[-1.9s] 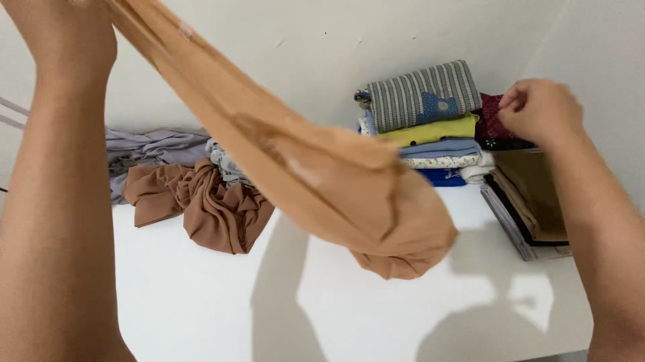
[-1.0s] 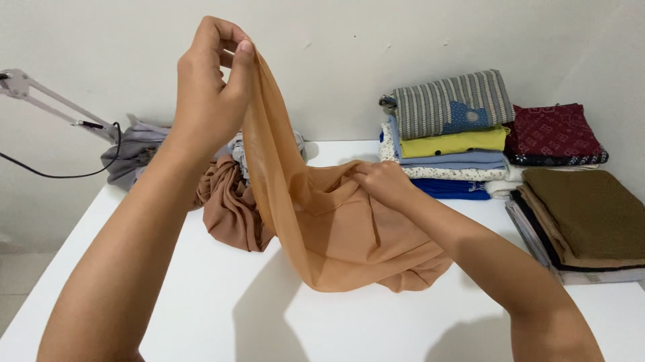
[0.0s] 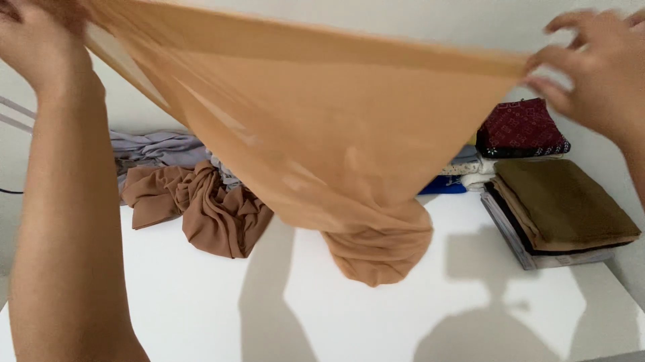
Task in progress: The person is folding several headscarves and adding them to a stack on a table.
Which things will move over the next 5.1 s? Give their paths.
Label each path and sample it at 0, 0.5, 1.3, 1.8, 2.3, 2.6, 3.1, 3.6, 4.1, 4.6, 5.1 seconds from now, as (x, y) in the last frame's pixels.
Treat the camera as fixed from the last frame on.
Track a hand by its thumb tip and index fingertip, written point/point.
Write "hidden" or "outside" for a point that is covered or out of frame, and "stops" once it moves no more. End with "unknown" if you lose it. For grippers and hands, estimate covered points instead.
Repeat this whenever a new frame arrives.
tan-orange sheer headscarf: (322, 131) (313, 135) (336, 228) (296, 218) (332, 207) (336, 203) (338, 201) (351, 214) (355, 217) (357, 219) (366, 219)
left hand: outside outside (358, 184)/(355, 170) (373, 224)/(368, 220) (360, 223)/(353, 221) (356, 233)/(358, 224) (358, 227)/(362, 216) (348, 219)/(346, 214) (341, 200)/(339, 189) (341, 204)/(343, 193) (367, 242)/(349, 207)
right hand: (539, 72)/(548, 65) (574, 68)/(594, 51) (388, 199)/(383, 176) (388, 219)/(380, 207) (406, 215)/(405, 204) (416, 214)/(417, 198) (425, 209)/(429, 198) (443, 198)/(446, 186) (471, 190)/(479, 181) (469, 203)/(476, 195) (521, 190)/(533, 186)

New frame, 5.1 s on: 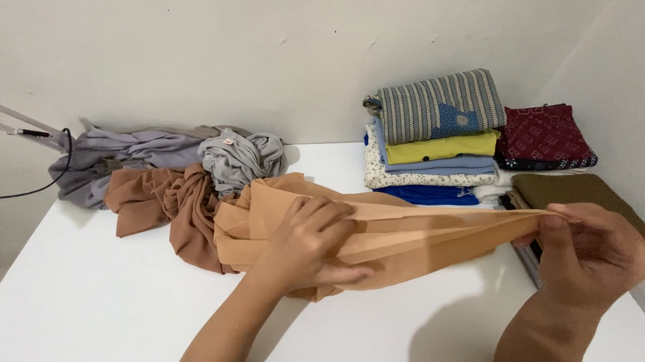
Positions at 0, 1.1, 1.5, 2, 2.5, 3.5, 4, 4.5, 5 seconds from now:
left hand: (375, 269)/(355, 227) (309, 214)/(304, 204) (329, 227)/(332, 224) (348, 216)/(345, 214) (332, 217)/(335, 202) (302, 195)/(297, 185) (364, 232)/(361, 233) (372, 244)/(373, 235) (367, 247)/(371, 239)
right hand: (549, 212)/(563, 208) (567, 193)/(576, 196) (588, 200)/(595, 199) (600, 202)/(614, 192) (624, 197)/(623, 191) (598, 181)/(611, 175) (427, 217)/(428, 230) (384, 249)/(388, 245) (395, 255)/(396, 248)

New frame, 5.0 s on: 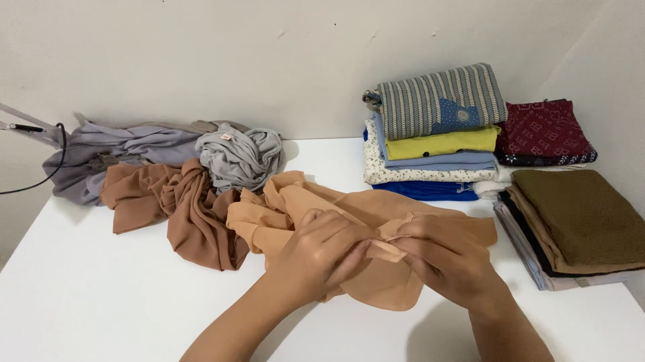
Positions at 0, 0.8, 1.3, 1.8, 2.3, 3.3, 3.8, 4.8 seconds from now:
tan-orange sheer headscarf: (368, 231) (348, 227) (360, 232) (367, 234) (375, 237) (372, 236) (381, 236) (380, 250)
left hand: (366, 246)/(370, 238) (214, 166)/(208, 152) (254, 232)/(265, 192) (342, 243)/(341, 212) (340, 242)/(339, 245) (332, 211)/(325, 226) (388, 250)/(348, 224) (302, 259)/(299, 245)
right hand: (394, 254)/(396, 247) (465, 210)/(471, 204) (497, 193)/(509, 191) (499, 193)/(517, 191) (521, 179)/(536, 178) (515, 190)/(526, 187) (477, 200)/(492, 188) (536, 198)/(554, 201)

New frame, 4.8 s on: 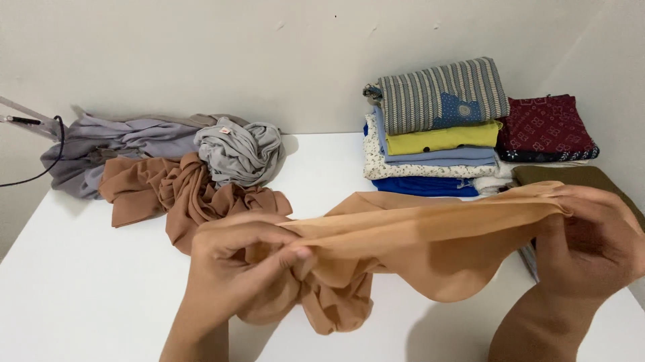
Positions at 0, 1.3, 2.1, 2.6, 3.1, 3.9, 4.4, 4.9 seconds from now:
tan-orange sheer headscarf: (383, 246) (372, 247) (387, 236) (409, 159) (431, 200) (408, 273) (406, 271) (402, 272)
left hand: (306, 254)/(302, 241) (335, 220)/(336, 213) (298, 189)/(295, 176) (264, 101)/(218, 34) (292, 168)/(282, 127) (380, 230)/(385, 213) (365, 209)/(367, 201) (349, 203)/(338, 208)
right hand: (540, 196)/(559, 198) (509, 182)/(523, 181) (572, 207)/(591, 214) unknown

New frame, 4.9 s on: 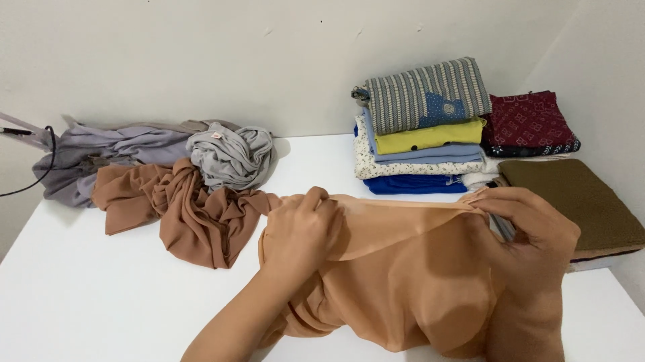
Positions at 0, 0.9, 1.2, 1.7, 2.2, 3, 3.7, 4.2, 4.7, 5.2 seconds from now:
tan-orange sheer headscarf: (388, 269) (394, 264) (395, 263) (394, 264) (386, 261) (360, 218) (372, 246) (296, 227) (356, 251) (356, 250)
left hand: (336, 204)/(325, 209) (381, 253)/(370, 232) (351, 222)/(356, 214) (328, 208)/(330, 197) (301, 194)/(301, 189) (162, 143)/(150, 147) (262, 160)/(263, 162) (359, 241)/(362, 224) (338, 236)/(349, 221) (321, 206)/(324, 162)
right hand: (465, 215)/(478, 202) (503, 194)/(520, 193) (537, 193)/(554, 196) (520, 197)/(542, 197) (511, 201)/(531, 197) (630, 181)/(609, 170) (626, 178)/(603, 173) (363, 252)/(359, 247) (396, 248)/(388, 243) (413, 260)/(417, 253)

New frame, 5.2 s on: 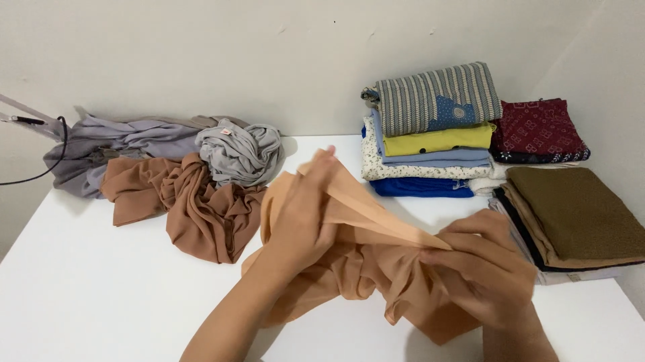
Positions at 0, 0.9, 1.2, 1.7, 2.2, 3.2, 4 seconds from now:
tan-orange sheer headscarf: (363, 251) (375, 247) (381, 247) (407, 260) (412, 262) (416, 248) (432, 257)
left hand: (328, 206)/(333, 161) (323, 182)/(275, 131) (299, 187)/(285, 159) (329, 228)/(336, 214) (324, 232)/(339, 203) (290, 188)/(296, 169) (316, 203)/(329, 189)
right hand: (420, 263)/(425, 256) (484, 242)/(499, 243) (507, 212)/(522, 217) (565, 193)/(582, 202) (586, 198)/(599, 204) (603, 198)/(616, 201) outside/(630, 201)

